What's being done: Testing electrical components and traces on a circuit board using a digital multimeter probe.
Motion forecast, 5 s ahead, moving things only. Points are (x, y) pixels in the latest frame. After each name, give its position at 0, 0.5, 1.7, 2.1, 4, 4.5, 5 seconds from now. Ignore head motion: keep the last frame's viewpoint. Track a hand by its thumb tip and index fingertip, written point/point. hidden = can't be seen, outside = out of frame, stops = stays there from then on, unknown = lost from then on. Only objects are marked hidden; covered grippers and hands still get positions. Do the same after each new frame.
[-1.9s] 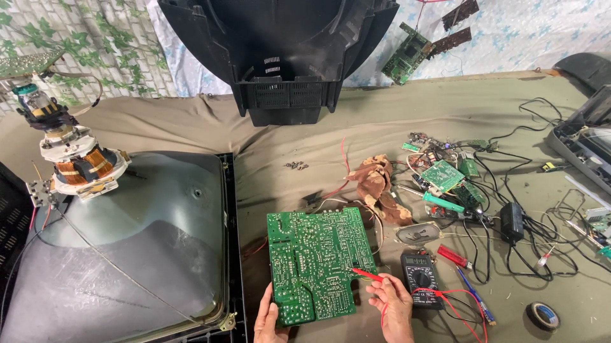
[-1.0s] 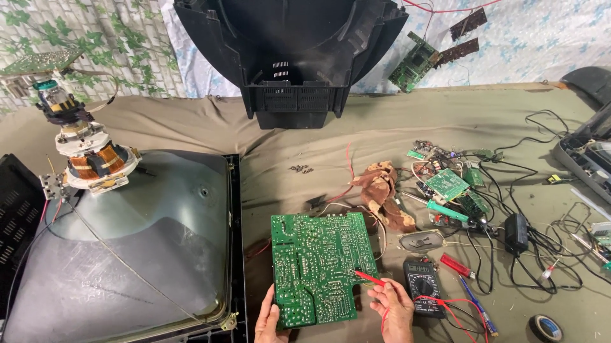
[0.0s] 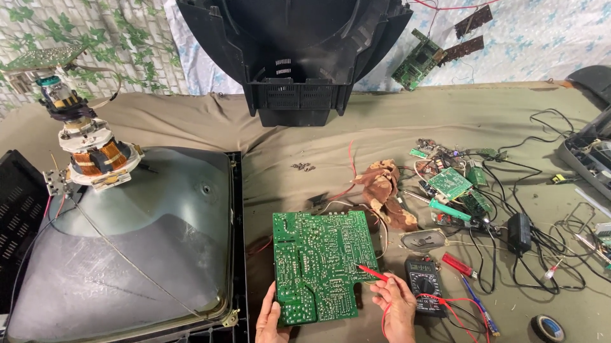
red multimeter probe: (375, 273) (382, 271) (383, 271) (383, 271) (364, 298) (339, 320) (317, 311)
right hand: (390, 280)/(385, 275) (399, 280)/(394, 276) (399, 281)/(393, 276) (400, 281)/(395, 276) (382, 308)/(373, 299) (364, 340)/(356, 328) outside

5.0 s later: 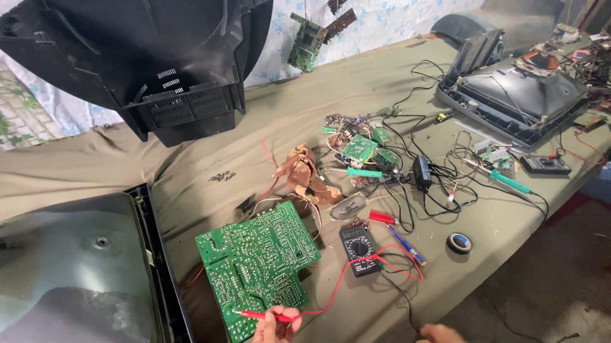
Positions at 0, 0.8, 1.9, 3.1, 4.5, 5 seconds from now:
red multimeter probe: (263, 315) (280, 282) (280, 263) (290, 271) (284, 279) (293, 289)
black multimeter probe: hidden (485, 223) (294, 267) (303, 264) (286, 271) (296, 280)
left hand: (269, 314)/(283, 309) (284, 281)/(300, 278) (292, 269)/(293, 254) (300, 275)/(305, 258) (294, 275)/(302, 267) (305, 282)/(313, 297)
right hand: (419, 341)/(422, 339) (487, 219)/(477, 212) (314, 337)/(323, 331) (309, 281)/(302, 276) (312, 310)/(304, 288) (315, 302)/(313, 279)

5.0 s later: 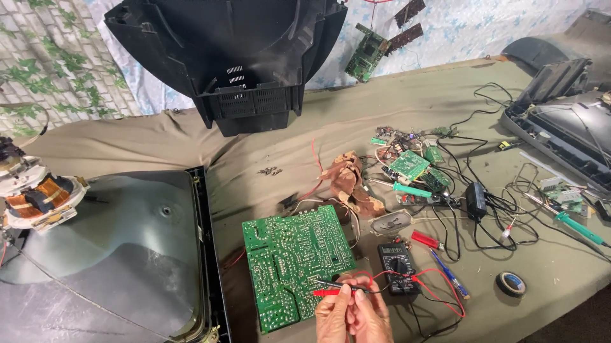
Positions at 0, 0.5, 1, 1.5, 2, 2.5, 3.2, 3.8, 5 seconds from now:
red multimeter probe: (333, 292) (333, 291) (334, 290) (335, 292) (346, 288) (347, 302) (391, 323) (388, 267) (350, 266)
black multimeter probe: (337, 284) (335, 285) (337, 285) (341, 285) (349, 282) (340, 302) (295, 283) (264, 317) (265, 302)
left hand: (346, 287)/(353, 304) (343, 288)/(351, 279) (347, 287)/(358, 298) (343, 285)/(357, 301) (348, 316)/(355, 310) (339, 304)/(338, 293) (298, 290)/(302, 280) (259, 319)/(272, 303) (264, 316)/(261, 303)
right hand: (354, 310)/(354, 286) (355, 303)/(354, 285) (357, 298)/(356, 286) (359, 293)/(356, 285) (364, 290)/(361, 284) (343, 309)/(342, 301) (395, 311)/(384, 302) (397, 262)/(391, 261) (370, 266)/(360, 263)

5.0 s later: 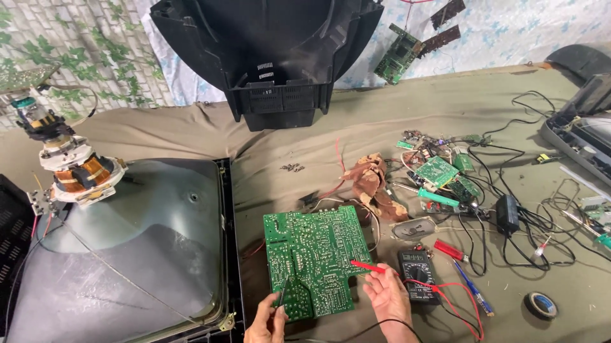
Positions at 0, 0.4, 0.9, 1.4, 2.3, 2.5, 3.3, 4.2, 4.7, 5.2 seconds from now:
red multimeter probe: (369, 268) (370, 269) (361, 264) (362, 263) (358, 264) (358, 262) (355, 265) (354, 266) (354, 268) (351, 271)
black multimeter probe: (283, 293) (282, 296) (281, 286) (276, 281) (275, 281) (278, 280) (278, 282) (280, 283) (287, 285) (295, 286)
left hand: (281, 307)/(279, 294) (284, 306)/(284, 296) (283, 304)/(278, 292) (275, 300)/(270, 288) (273, 296)/(270, 285) (276, 296)/(274, 286) (276, 297)/(273, 288) (277, 296)/(277, 290) (283, 299)/(283, 291) (292, 297)/(291, 291)
right hand: (390, 270)/(379, 265) (388, 277)/(384, 273) (381, 274)/(373, 266) (381, 273)/(373, 264) (379, 273)/(370, 264) (375, 274)/(369, 264) (373, 274)/(367, 267) (373, 274)/(365, 268) stops

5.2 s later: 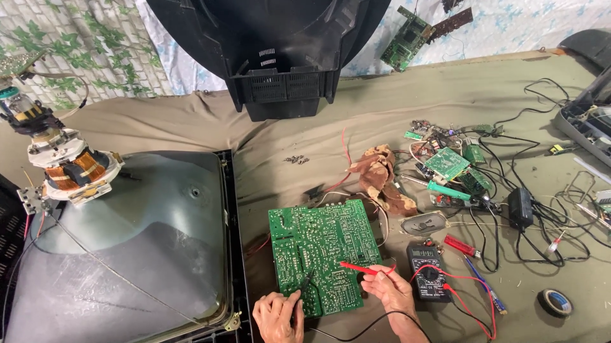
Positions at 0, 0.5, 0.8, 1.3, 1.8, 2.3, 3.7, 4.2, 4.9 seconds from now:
red multimeter probe: (360, 269) (360, 269) (359, 269) (362, 271) (358, 273) (360, 278) (359, 282) (359, 283) (370, 282)
black multimeter probe: (304, 286) (307, 285) (307, 285) (315, 288) (316, 287) (318, 293) (323, 298) stops
left hand: (301, 298)/(299, 292) (302, 299)/(300, 291) (301, 300)/(300, 291) (308, 305)/(307, 298) (308, 302)/(308, 297) (311, 306)/(311, 300) (312, 312)/(314, 307) (312, 313)/(315, 308) (314, 317)/(316, 312)
right hand: (380, 274)/(371, 267) (379, 273)/(370, 267) (379, 273)/(370, 268) (382, 274)/(373, 268) (379, 274)/(369, 270) (380, 275)/(369, 273) (377, 277)/(367, 277) (377, 278)/(367, 276) (390, 278)/(380, 278)

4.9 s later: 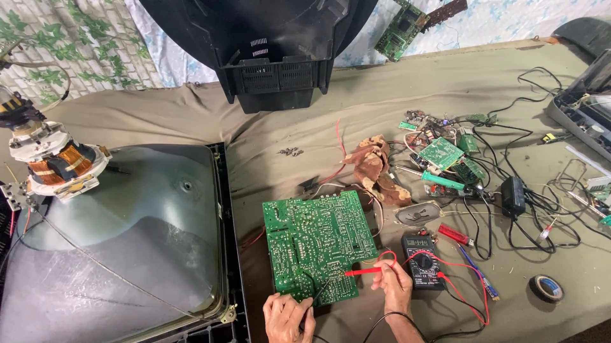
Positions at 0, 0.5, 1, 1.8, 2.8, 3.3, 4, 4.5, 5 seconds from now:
red multimeter probe: (365, 272) (364, 275) (363, 274) (362, 280) (362, 280) (355, 282) (349, 282) stops
black multimeter probe: (320, 292) (319, 296) (321, 294) (323, 299) (318, 302) (313, 307) stops
left hand: (309, 307)/(311, 302) (309, 310)/(310, 304) (309, 310)/(311, 304) (312, 313)/(313, 308) (307, 316)/(309, 312) (303, 322)/(304, 315) stops
right hand: (384, 267)/(374, 267) (381, 270)/(373, 272) (380, 269)/(373, 270) (377, 273)/(369, 276) (378, 273)/(370, 275) (373, 275)/(364, 278) (368, 276)/(357, 277) stops

